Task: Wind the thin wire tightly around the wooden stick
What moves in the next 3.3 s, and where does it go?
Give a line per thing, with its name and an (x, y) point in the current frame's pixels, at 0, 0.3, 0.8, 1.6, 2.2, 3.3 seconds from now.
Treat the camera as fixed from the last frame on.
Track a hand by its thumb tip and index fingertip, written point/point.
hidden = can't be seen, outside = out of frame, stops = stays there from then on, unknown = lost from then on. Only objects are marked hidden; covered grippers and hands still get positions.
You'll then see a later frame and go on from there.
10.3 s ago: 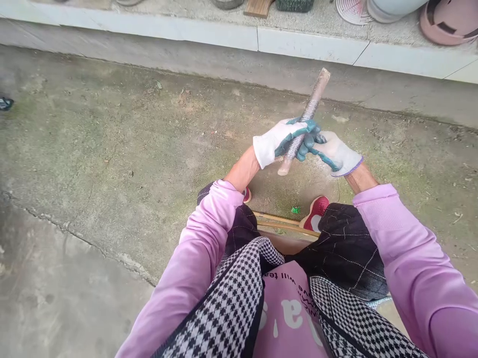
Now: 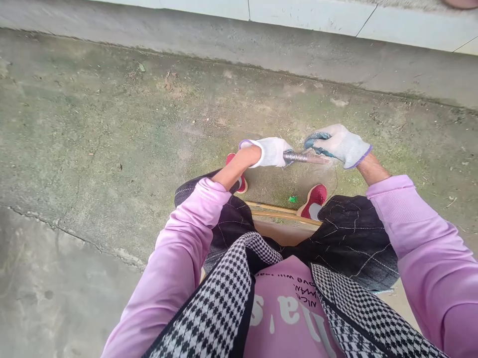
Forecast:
thick wooden stick wound with wire: hidden hidden (287, 161) (279, 103) (267, 95) (261, 82)
right hand: (306, 145)/(308, 150) (301, 146)/(303, 149) (304, 148)/(306, 152) (301, 126)/(307, 130) (302, 122)/(306, 130) (312, 135)/(314, 137)

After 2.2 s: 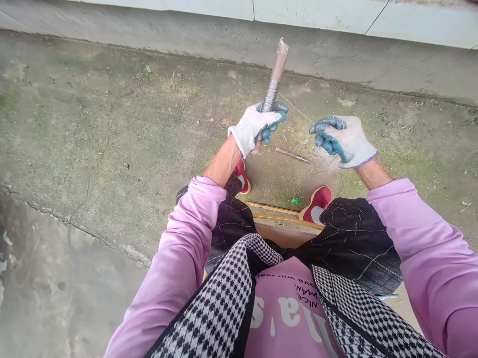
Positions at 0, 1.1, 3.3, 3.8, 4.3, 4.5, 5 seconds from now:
thick wooden stick wound with wire: (270, 96) (265, 84) hidden (277, 129) (302, 135) (283, 125) (304, 148)
small thin wire spool stick: (293, 155) (297, 170) (293, 171) (298, 151) (302, 163) (297, 153) (291, 154)
left hand: (281, 115)/(283, 113) (278, 104)/(282, 101) unknown
right hand: (306, 124)/(310, 132) (316, 138)/(318, 140) (302, 153)/(306, 154) (296, 161)/(301, 161) (308, 143)/(310, 147) (298, 155)/(301, 158) (312, 143)/(315, 144)

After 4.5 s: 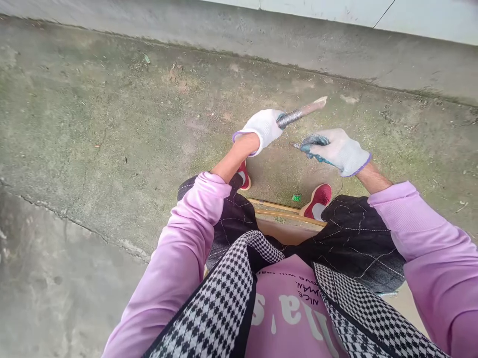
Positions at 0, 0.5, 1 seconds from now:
thick wooden stick wound with wire: (288, 119) (308, 143) (284, 135)
small thin wire spool stick: (301, 148) (295, 150) (290, 151)
left hand: (280, 132)/(283, 130) (294, 158)/(301, 157) (276, 141)/(277, 140)
right hand: (302, 150)/(305, 154) (316, 139)/(319, 140) (306, 144)/(310, 148)

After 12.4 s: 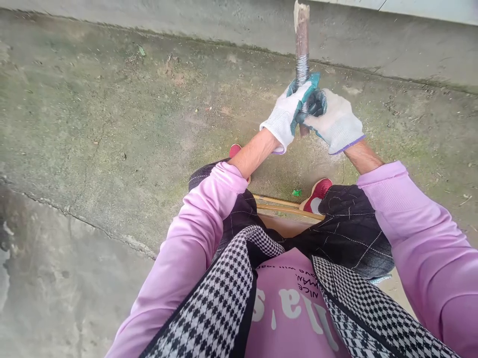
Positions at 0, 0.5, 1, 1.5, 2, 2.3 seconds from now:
thick wooden stick wound with wire: (302, 70) (344, 69) (315, 90) (331, 89) (337, 90) (327, 98)
left hand: (321, 90)/(311, 80) (321, 95)/(318, 85) (302, 103)/(313, 70) (308, 118)/(325, 114) (306, 115)/(317, 110) (308, 112)/(322, 101)
right hand: (296, 121)/(310, 110) (299, 114)/(311, 106) (305, 131)/(309, 120) (310, 122)/(322, 120) (317, 122)/(323, 124) (314, 130)/(318, 127)

